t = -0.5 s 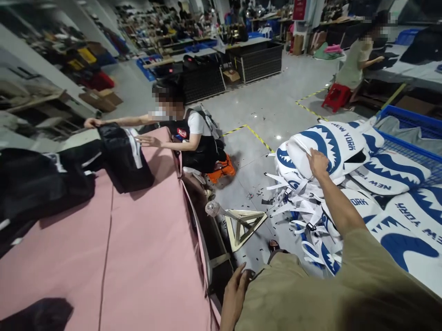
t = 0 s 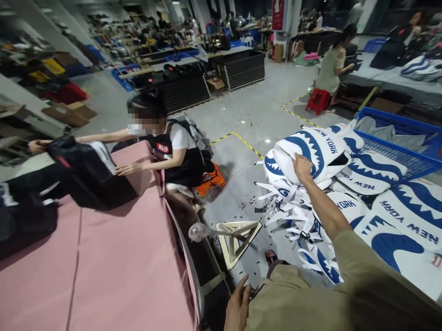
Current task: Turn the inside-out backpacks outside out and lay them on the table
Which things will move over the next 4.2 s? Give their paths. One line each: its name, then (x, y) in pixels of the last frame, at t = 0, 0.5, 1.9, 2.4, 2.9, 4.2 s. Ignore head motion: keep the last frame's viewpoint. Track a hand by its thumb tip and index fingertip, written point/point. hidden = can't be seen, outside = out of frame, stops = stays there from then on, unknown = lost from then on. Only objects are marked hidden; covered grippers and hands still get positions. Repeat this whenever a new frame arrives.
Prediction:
white backpack with blue shark print: (311, 154) (312, 158) (282, 180) (282, 180) (282, 180) hidden
white shark-print backpack with black lining: (93, 175) (93, 175) (93, 175) (93, 175) (93, 175) outside
left hand: (248, 285)/(247, 276) (247, 288)/(249, 277) outside unknown

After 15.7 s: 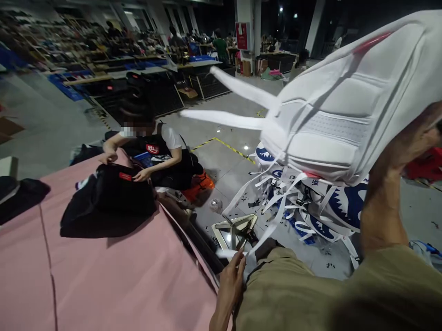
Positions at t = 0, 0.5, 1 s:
left hand: (244, 257)/(245, 249) (253, 252)/(256, 245) (255, 206)/(257, 206)

